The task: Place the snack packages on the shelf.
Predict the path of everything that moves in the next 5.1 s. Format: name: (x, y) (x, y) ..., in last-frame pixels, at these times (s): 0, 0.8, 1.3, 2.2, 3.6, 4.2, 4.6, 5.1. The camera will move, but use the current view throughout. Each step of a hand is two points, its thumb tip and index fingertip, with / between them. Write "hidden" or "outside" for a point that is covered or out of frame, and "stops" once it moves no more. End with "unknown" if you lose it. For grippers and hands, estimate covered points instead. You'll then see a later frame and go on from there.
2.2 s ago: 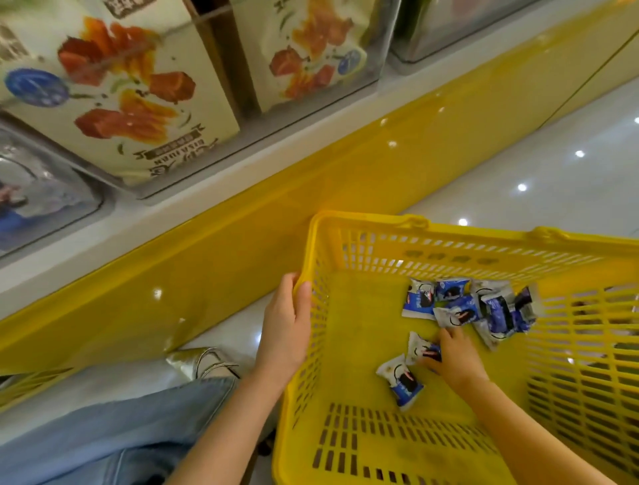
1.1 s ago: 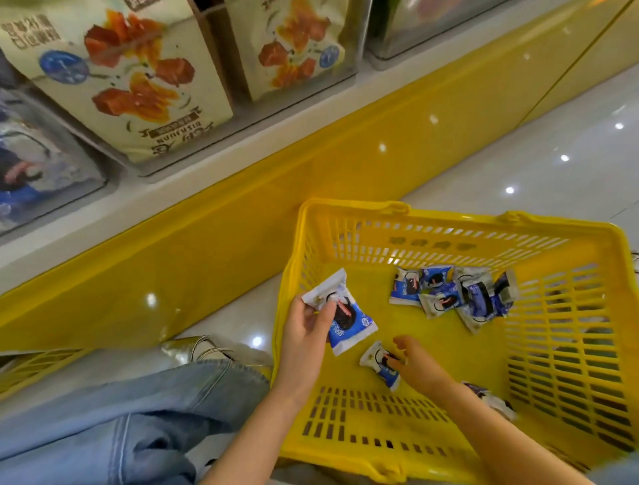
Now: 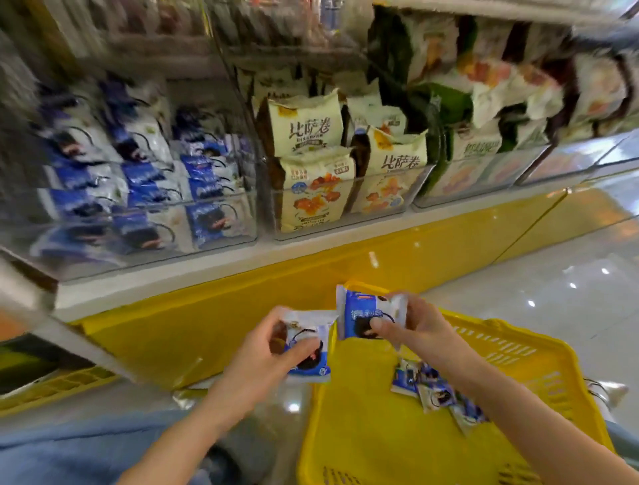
blue and white Oreo packet: (308, 345) (1, 153) (9, 140) (83, 154) (188, 95) (192, 105) (192, 105) hidden
blue and white Oreo packet: (369, 314) (184, 84) (190, 89) (31, 82) hidden hidden hidden hidden
left hand: (319, 341)/(311, 324) (16, 138)/outside (13, 125)/outside (99, 181)/(49, 147) (76, 206)/(122, 216) (136, 229)/(151, 211) (302, 314)/(306, 297) (342, 312)/(346, 309)
right hand: (368, 324)/(375, 312) (189, 93)/(197, 67) (196, 93)/(195, 76) (68, 151)/(118, 147) (196, 105)/(199, 76) (211, 230)/(210, 194) (377, 327)/(379, 316) (452, 380)/(446, 361)

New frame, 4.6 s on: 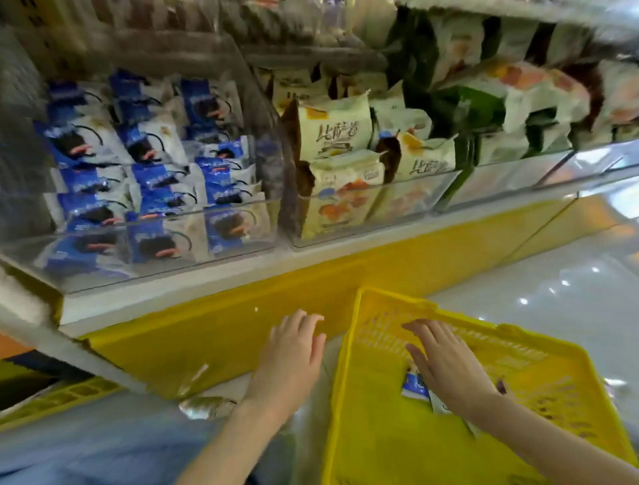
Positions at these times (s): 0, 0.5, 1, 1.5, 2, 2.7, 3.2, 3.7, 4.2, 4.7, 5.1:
blue and white Oreo packet: hidden hidden hidden (447, 399) (425, 404) (394, 400) (387, 367) (388, 362) (402, 364) (359, 328) (239, 244)
blue and white Oreo packet: hidden hidden hidden (487, 435) (487, 435) (455, 450) (403, 385) (403, 388) (411, 395) (369, 368) (227, 309)
blue and white Oreo packet: hidden hidden hidden hidden hidden (487, 418) (487, 418) (474, 429) (454, 419) (417, 348) (320, 232)
left hand: (325, 326)/(327, 308) (358, 321)/(361, 318) (364, 318)/(364, 319) (376, 325)/(374, 311) (433, 402)/(431, 389) (405, 396)/(391, 385) (423, 383)/(398, 371) (412, 381)/(397, 361) (425, 390)/(407, 365) (380, 360)/(363, 327) (268, 287)/(247, 246)
right hand: (400, 339)/(399, 327) (465, 388)/(458, 369) (465, 388)/(468, 378) (445, 385)/(449, 388) (453, 370)/(446, 373) (450, 449)/(476, 452) (418, 402)/(408, 388) (467, 432)/(489, 428) (443, 432)/(452, 413) (411, 353)/(413, 339) (329, 233)/(326, 209)

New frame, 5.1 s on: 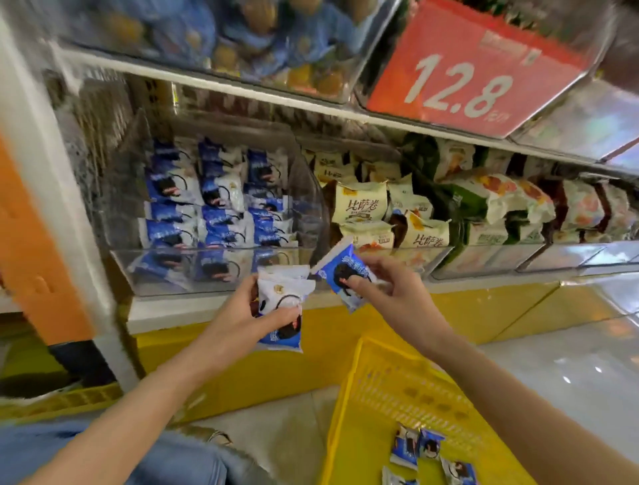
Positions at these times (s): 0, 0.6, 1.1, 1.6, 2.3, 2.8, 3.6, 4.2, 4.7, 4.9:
blue and white Oreo packet: (283, 274) (136, 203) (133, 195) (156, 218) (161, 240) (154, 242) (147, 233) (161, 239) (208, 260) (222, 259)
blue and white Oreo packet: (283, 313) (105, 240) (118, 230) (148, 254) (211, 257) (264, 183) hidden hidden (213, 190) (213, 190)
blue and white Oreo packet: (344, 273) (259, 179) (254, 173) (202, 175) (202, 175) hidden hidden hidden hidden hidden
left hand: (300, 309)/(287, 277) (155, 227)/(158, 218) (152, 227)/(160, 198) (168, 240)/(171, 204) (179, 252)/(170, 217) (154, 232)/(151, 206) (146, 224)/(135, 199) (159, 232)/(153, 206) (212, 266)/(198, 246) (221, 259)/(217, 229)
right hand: (349, 276)/(348, 258) (270, 182)/(273, 156) (270, 177)/(264, 155) (169, 260)/(187, 209) (210, 276)/(219, 248) (264, 187)/(273, 160) (220, 197)/(223, 171) (189, 179)/(185, 180) (208, 280)/(212, 234) (218, 274)/(209, 227)

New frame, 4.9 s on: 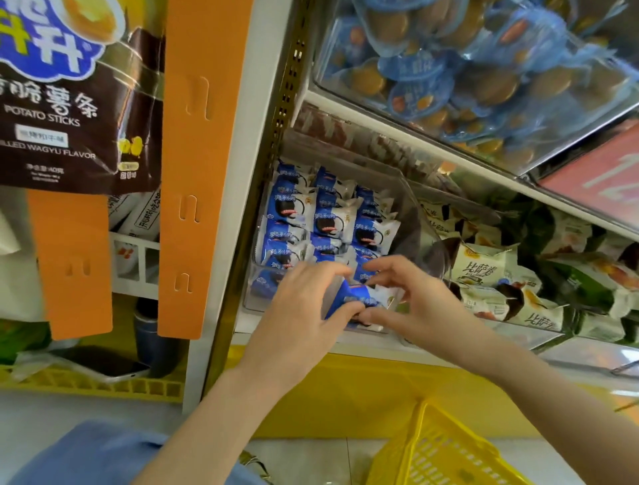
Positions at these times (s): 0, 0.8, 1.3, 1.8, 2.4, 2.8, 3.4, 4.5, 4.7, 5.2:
blue and white Oreo packet: (359, 300) (368, 236) (377, 239) stops
blue and white Oreo packet: hidden hidden hidden outside outside outside outside outside outside (407, 393)
blue and white Oreo packet: hidden hidden hidden outside outside outside outside outside outside (466, 425)
left hand: (367, 303)/(363, 270) (337, 281)/(334, 281) (340, 302)/(345, 284) (408, 441)/(404, 421) (417, 448)/(414, 448) (443, 468)/(442, 435) outside outside outside/(448, 479) (409, 397)/(408, 378)
right hand: (354, 315)/(357, 267) (375, 236)/(375, 215) (411, 339)/(406, 307) outside/(465, 479) outside outside outside outside outside (454, 427)/(445, 413)

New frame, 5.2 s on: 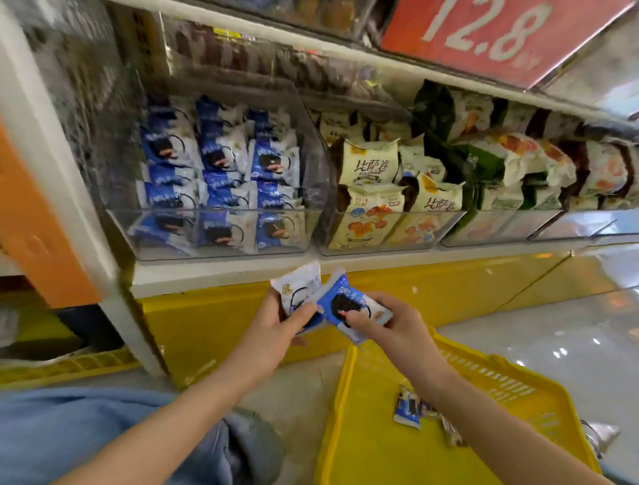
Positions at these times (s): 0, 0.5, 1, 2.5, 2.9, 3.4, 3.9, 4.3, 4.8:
blue and white Oreo packet: (299, 295) (143, 225) (111, 212) (223, 150) (219, 157) (222, 162) (222, 162) hidden hidden
blue and white Oreo packet: (351, 307) (208, 153) (162, 156) (163, 161) (163, 161) (163, 161) (163, 161) hidden hidden
blue and white Oreo packet: (431, 399) (431, 399) (431, 399) (431, 399) (431, 399) (431, 399) (431, 399) (431, 399) (427, 414)
left hand: (311, 299)/(307, 283) (164, 221)/(142, 195) (132, 203)/(116, 179) (201, 200)/(206, 213) (198, 200)/(208, 214) (210, 221)/(213, 204) (351, 327)/(349, 314) (362, 328)/(356, 328) (368, 324)/(365, 329)
right hand: (345, 313)/(344, 304) (210, 152)/(225, 134) (168, 159)/(173, 134) (233, 150)/(238, 133) (226, 154)/(225, 129) (277, 233)/(270, 198) (417, 334)/(414, 331) (430, 406)/(429, 391) (420, 419)/(435, 406)

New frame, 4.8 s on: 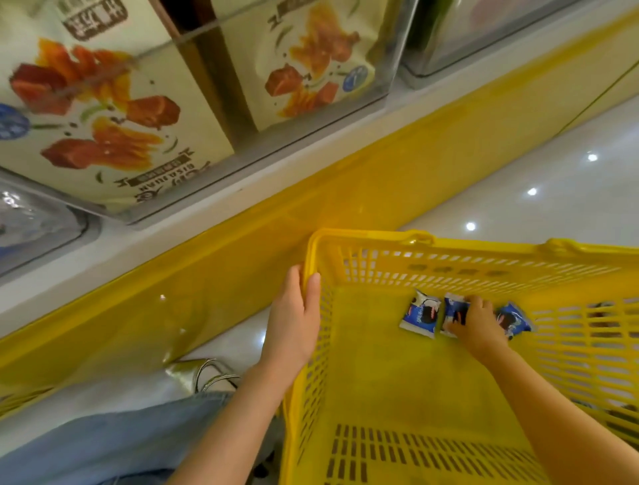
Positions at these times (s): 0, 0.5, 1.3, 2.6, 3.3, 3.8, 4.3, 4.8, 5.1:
blue and white Oreo packet: (421, 314) (421, 314) (421, 314) (421, 314) (411, 326) (405, 320) (341, 375) outside outside
blue and white Oreo packet: (455, 315) (418, 335) (384, 328) (372, 333) (352, 317) (333, 340) (199, 368) outside outside
blue and white Oreo packet: (512, 321) (512, 321) (499, 320) (397, 347) (376, 326) (365, 346) (260, 362) outside outside
left hand: (319, 271)/(324, 274) (372, 305)/(371, 279) (392, 323)/(389, 314) (400, 356)/(389, 334) (384, 330)/(369, 312) (369, 363)/(357, 338) (251, 397)/(250, 355) outside outside
right hand: (445, 325)/(466, 301) (402, 347)/(416, 321) (491, 329)/(521, 314) (429, 308)/(418, 313) (415, 333)/(426, 315) (397, 339)/(395, 321) (346, 376)/(336, 380) outside outside

